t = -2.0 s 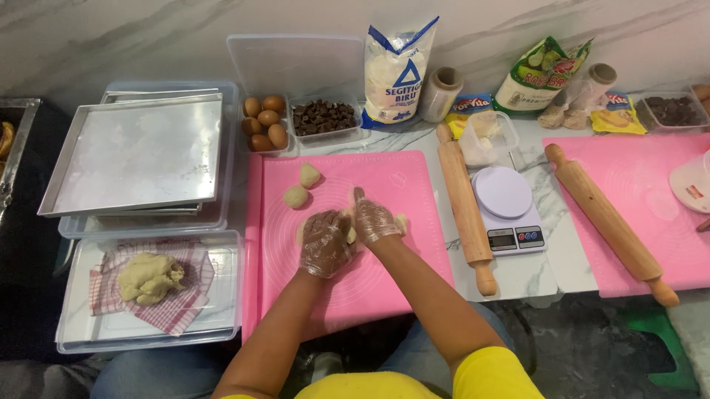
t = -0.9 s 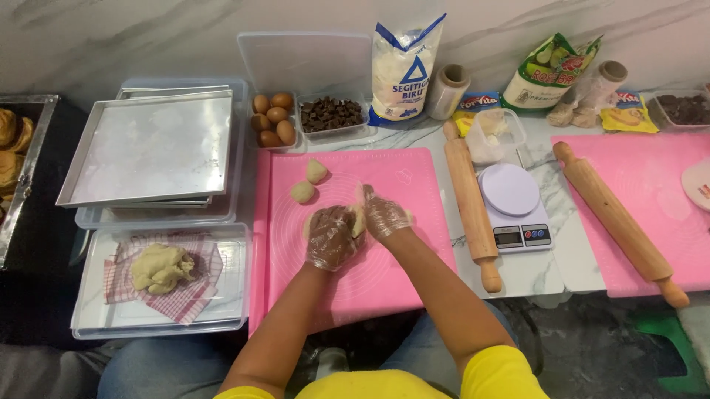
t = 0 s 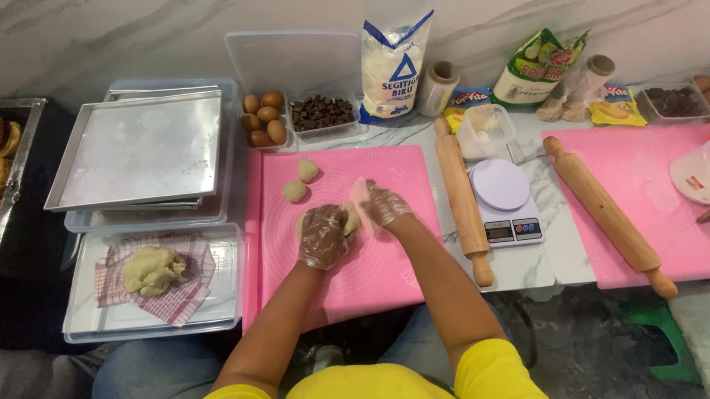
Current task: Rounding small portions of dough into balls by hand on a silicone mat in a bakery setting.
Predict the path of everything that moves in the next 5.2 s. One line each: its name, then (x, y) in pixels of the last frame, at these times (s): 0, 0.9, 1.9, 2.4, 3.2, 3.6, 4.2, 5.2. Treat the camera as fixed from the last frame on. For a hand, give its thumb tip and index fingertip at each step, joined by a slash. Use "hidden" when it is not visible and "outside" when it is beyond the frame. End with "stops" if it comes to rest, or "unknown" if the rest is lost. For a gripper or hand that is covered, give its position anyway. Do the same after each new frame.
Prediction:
pink plastic dough scraper: (362, 202) (418, 193) stops
small dough portion: hidden (352, 210) (402, 205) (493, 177) (496, 183) (501, 187) (501, 187) (517, 173)
right hand: (356, 204)/(366, 185) (349, 222)/(350, 207) (394, 214)/(391, 197) (491, 158)/(496, 149) (488, 184)/(500, 162) outside (617, 181)/(614, 179) (499, 169)/(518, 163)

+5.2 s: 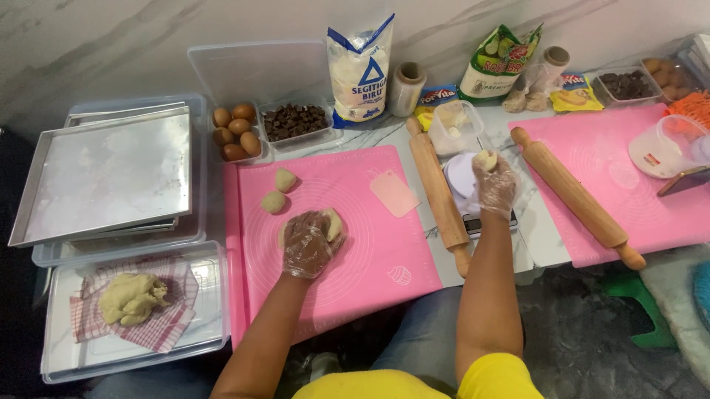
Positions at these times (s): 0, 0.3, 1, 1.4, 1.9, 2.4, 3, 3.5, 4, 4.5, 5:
pink plastic dough scraper: (394, 193) (394, 193) (385, 188) (384, 190) (383, 199) (374, 213) (369, 214) (364, 219) (402, 197) (409, 208) (409, 208)
small dough portion: (486, 162) (372, 212) (358, 229) (358, 231) (360, 233) (357, 228) (357, 229) (356, 228) (354, 227) (355, 228) (353, 222)
left hand: (344, 235)/(327, 220) (346, 238)/(327, 213) (374, 252)/(363, 214) (369, 242)/(368, 223) (368, 246)/(361, 233) (360, 234)/(352, 230) (353, 236)/(352, 228) (350, 240)/(349, 227) (350, 237)/(345, 227) (348, 232)/(345, 215) (337, 222)/(327, 213)
right hand: (470, 159)/(487, 152) (365, 217)/(365, 196) (386, 216)/(386, 191) (382, 214)/(388, 183) (379, 223)/(392, 180) (377, 210)/(382, 198) (368, 227)/(376, 208) (359, 219)/(366, 203) (404, 174)/(417, 168) (346, 247)/(339, 215) (348, 227)/(350, 223)

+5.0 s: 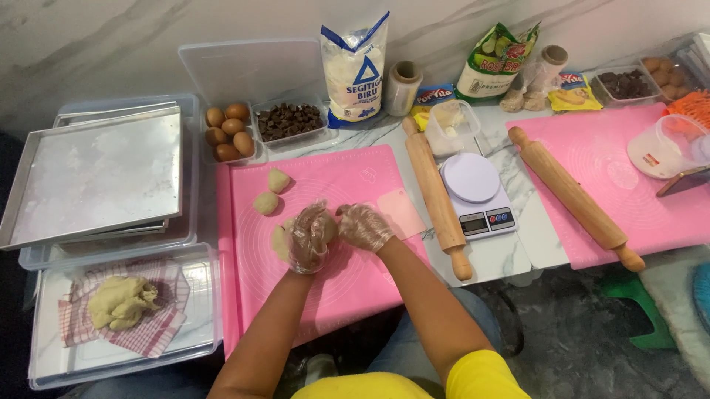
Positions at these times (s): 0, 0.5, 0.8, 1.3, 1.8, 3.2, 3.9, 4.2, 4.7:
small dough portion: (345, 225) (405, 190) (428, 194) (457, 175) (460, 183) (500, 177) (475, 179) stops
left hand: (323, 228)/(313, 218) (321, 216)/(322, 211) (323, 212)/(321, 204) (323, 211)/(322, 202) (327, 215)/(327, 207) (326, 219)/(332, 211) stops
right hand: (341, 230)/(343, 226) (400, 165)/(410, 162) (454, 154)/(436, 184) (468, 154)/(459, 160) (494, 158)/(466, 177) (519, 158)/(503, 163) (460, 179)/(475, 165) (542, 155)/(537, 146) (634, 187)/(609, 188)

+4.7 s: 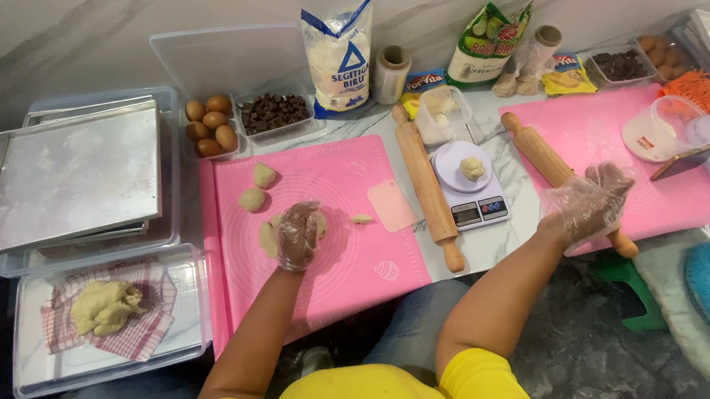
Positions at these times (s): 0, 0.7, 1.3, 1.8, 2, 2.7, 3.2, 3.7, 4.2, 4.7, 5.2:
small dough portion: (472, 168) (472, 168) (470, 167) (412, 157) (348, 203) (341, 208) stops
tiny dough sliver: (362, 219) (362, 219) (362, 219) (362, 219) (360, 221) (356, 224) (335, 217) (331, 223) (325, 223) hidden hidden
left hand: (312, 216)/(316, 204) (312, 216)/(316, 205) (314, 214)/(319, 207) (313, 215)/(316, 205) (318, 216)/(318, 206) (305, 222)/(320, 213) (339, 226)/(336, 218) (330, 227)/(328, 221) (330, 222)/(328, 218) (323, 224)/(315, 212) (324, 221)/(314, 209)
right hand: (629, 173)/(604, 175) (589, 159)/(577, 164) (466, 165)/(481, 147) (417, 165)/(415, 159) (344, 203)/(341, 193) (352, 218)/(350, 217) (334, 229)/(332, 219) (332, 226)/(329, 217) (322, 220)/(330, 214) (349, 194)/(349, 188) (331, 217)/(334, 209)

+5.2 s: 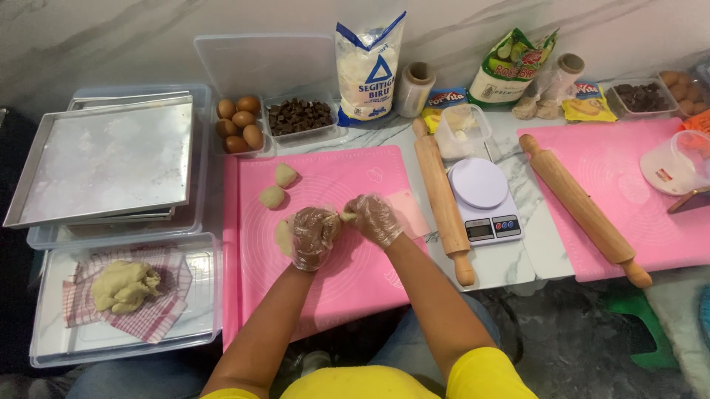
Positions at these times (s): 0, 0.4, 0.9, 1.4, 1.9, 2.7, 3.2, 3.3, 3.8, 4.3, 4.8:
small dough portion: (349, 215) (351, 212) (396, 190) (395, 183) (383, 189) (371, 190) (364, 191) (364, 191) (361, 196) (450, 167) (463, 174)
right hand: (343, 220)/(347, 212) (346, 218)/(346, 202) (401, 164)/(398, 170) (374, 181)/(386, 168) (367, 177)/(371, 189) (348, 215)/(342, 186) (333, 221)/(330, 205) (338, 214)/(336, 202) (351, 207)/(353, 183) (440, 173)/(452, 155) (451, 170)/(471, 150)

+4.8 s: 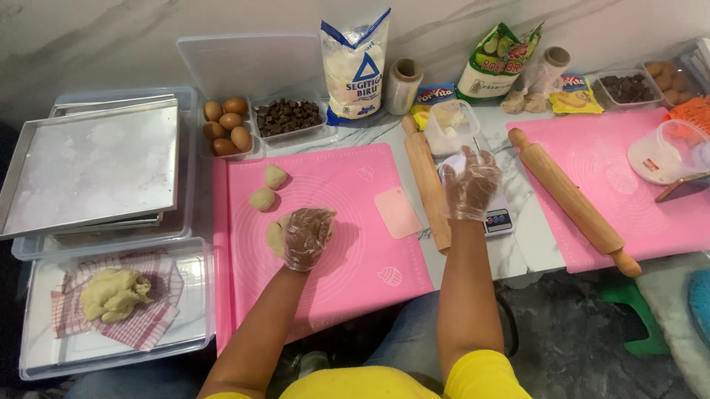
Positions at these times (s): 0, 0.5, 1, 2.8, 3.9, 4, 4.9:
small dough portion: (456, 171) (470, 179) stops
left hand: (333, 225)/(330, 220) (346, 229)/(344, 217) (247, 209)/(213, 206) (238, 197)/(239, 202) (293, 211)/(283, 192) (324, 231)/(316, 206) (323, 235)/(315, 214)
right hand: (444, 167)/(463, 146) (335, 229)/(330, 213) (362, 211)/(358, 201) (359, 218)/(351, 209) (353, 216)/(346, 210) (351, 217)/(344, 209) (330, 218)/(327, 210)

